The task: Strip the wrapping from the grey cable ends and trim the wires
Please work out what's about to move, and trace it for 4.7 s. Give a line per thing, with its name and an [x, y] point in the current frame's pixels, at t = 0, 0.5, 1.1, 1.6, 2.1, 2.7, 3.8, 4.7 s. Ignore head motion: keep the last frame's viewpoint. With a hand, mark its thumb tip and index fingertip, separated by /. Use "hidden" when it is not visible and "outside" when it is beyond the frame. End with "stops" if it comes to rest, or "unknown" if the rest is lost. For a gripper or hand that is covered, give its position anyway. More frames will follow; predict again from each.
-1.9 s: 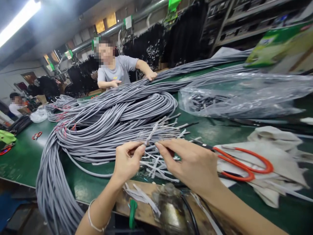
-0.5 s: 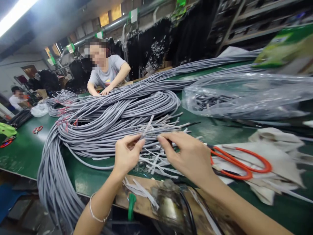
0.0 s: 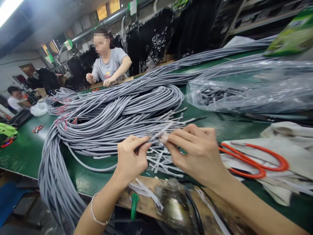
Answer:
right hand: [162, 136]/[162, 144] [156, 143]/[166, 157] [163, 149]/[160, 155] [154, 141]/[151, 138] [158, 140]/[154, 140] [159, 142]/[158, 145] [164, 142]/[160, 145] [156, 142]/[162, 153]

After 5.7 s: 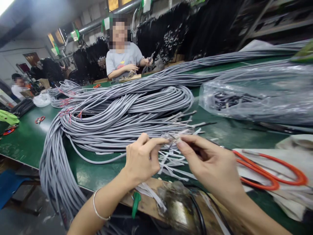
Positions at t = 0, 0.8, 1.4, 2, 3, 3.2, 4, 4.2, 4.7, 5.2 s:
grey cable with wrapped end: [166, 140] [173, 146] [161, 144] [152, 142] [149, 151] [158, 153] [160, 145] [155, 150] [170, 147] [157, 143]
thin black pick tool: hidden hidden hidden hidden [188, 162] [187, 161] [182, 158] [180, 159] [204, 170] [250, 192]
left hand: [157, 145]/[169, 142] [161, 153]/[174, 157] [166, 144]/[146, 143] [170, 140]/[162, 142] [133, 125]/[138, 138] [150, 132]/[153, 141] [171, 143]/[155, 137] [158, 133]/[157, 147] [173, 145]/[171, 156] [151, 140]/[155, 140]
right hand: [176, 141]/[174, 143] [183, 138]/[174, 135] [167, 148]/[159, 128] [217, 120]/[218, 117] [161, 146]/[160, 150] [174, 135]/[176, 148] [170, 142]/[162, 146] [165, 146]/[160, 151] [177, 133]/[174, 139] [213, 154]/[197, 158]

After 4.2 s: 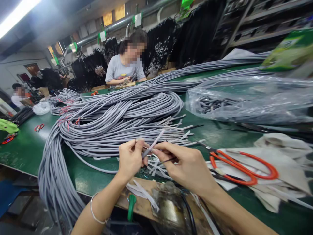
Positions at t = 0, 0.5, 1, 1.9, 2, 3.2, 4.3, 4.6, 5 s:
grey cable with wrapped end: [146, 153] [158, 150] [147, 147] [155, 152] [151, 154] [163, 152] [156, 144] [177, 160] [162, 150]
thin black pick tool: [168, 160] [186, 169] [217, 183] [192, 142] hidden hidden hidden hidden hidden
left hand: [147, 137]/[149, 150] [160, 147]/[161, 158] [143, 144]/[146, 143] [157, 144]/[158, 160] [152, 142]/[152, 158] [165, 151]/[168, 152] [156, 146]/[162, 140] [171, 154]/[177, 156] [168, 148]/[168, 160]
right hand: [155, 149]/[151, 153] [163, 136]/[162, 142] [190, 154]/[177, 158] [171, 137]/[171, 143] [174, 137]/[174, 144] [165, 141]/[166, 150] [166, 150]/[155, 147] [204, 131]/[191, 127] [178, 144]/[166, 146]

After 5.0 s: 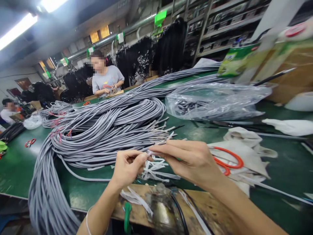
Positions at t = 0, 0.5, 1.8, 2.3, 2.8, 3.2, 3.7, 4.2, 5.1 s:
grey cable with wrapped end: [148, 154] [159, 170] [147, 153] [153, 168] [139, 155] [125, 146] [136, 152] [156, 166] [132, 152]
orange-handled scissors: [223, 159] [223, 159] [223, 159] [223, 159] [223, 159] [223, 159] [223, 159] [211, 156] [202, 154]
left hand: [151, 152]/[155, 162] [157, 170]/[160, 179] [151, 153]/[151, 158] [151, 170]/[157, 171] [138, 153]/[140, 153] [123, 142]/[124, 145] [140, 151]/[143, 149] [157, 168]/[159, 164] [137, 148]/[140, 149]
right hand: [159, 147]/[151, 150] [158, 170]/[172, 179] [150, 148]/[152, 155] unknown

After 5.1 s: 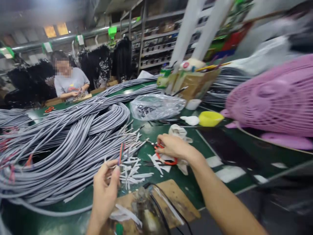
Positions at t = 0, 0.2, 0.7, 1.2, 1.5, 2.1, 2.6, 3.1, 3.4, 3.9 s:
grey cable with wrapped end: [116, 171] [123, 172] [117, 189] [131, 183] [132, 186] [129, 173] [129, 177] [132, 179] [129, 183] [116, 176]
orange-handled scissors: [164, 153] [167, 155] [162, 153] [156, 184] [153, 178] [156, 171] [149, 168] [158, 169] [159, 166] [151, 172]
left hand: [122, 167]/[122, 163] [125, 172]/[124, 165] [120, 183]/[125, 189] [137, 185]/[145, 196] [133, 181]/[143, 186] [133, 170]/[132, 164] [134, 175]/[132, 172] [134, 176]/[135, 169] [136, 175]/[133, 168] [119, 174]/[129, 185]
right hand: [155, 149]/[155, 147] [159, 150]/[158, 145] [151, 156]/[152, 150] [138, 188]/[142, 181] [135, 178]/[154, 176] [136, 170]/[146, 170] [132, 169]/[143, 167] [138, 165]/[147, 164] [139, 163]/[147, 163] [135, 170]/[142, 167]

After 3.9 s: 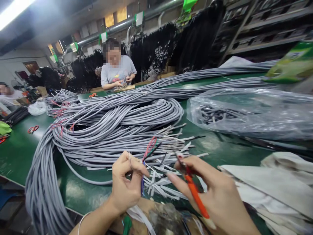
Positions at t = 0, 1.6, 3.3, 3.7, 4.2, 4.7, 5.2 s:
grey cable with wrapped end: [137, 164] outside hidden hidden hidden hidden hidden
grey cable with wrapped end: hidden hidden [145, 170] [142, 182] [146, 189] [138, 182] [142, 186]
orange-handled scissors: [190, 181] [240, 178] stops
thin black pick tool: hidden hidden hidden [181, 161] [164, 169] hidden hidden
left hand: [142, 164]/[151, 180] outside [132, 174]/[137, 170] [143, 181]/[151, 179] [150, 184]/[157, 182] [140, 183]/[145, 174] [145, 185]/[149, 178]
right hand: [164, 170]/[176, 172] [214, 185]/[207, 187] [180, 171]/[176, 166] [163, 164]/[163, 167] [150, 172]/[155, 181] [152, 184]/[152, 196] [153, 183]/[151, 193]

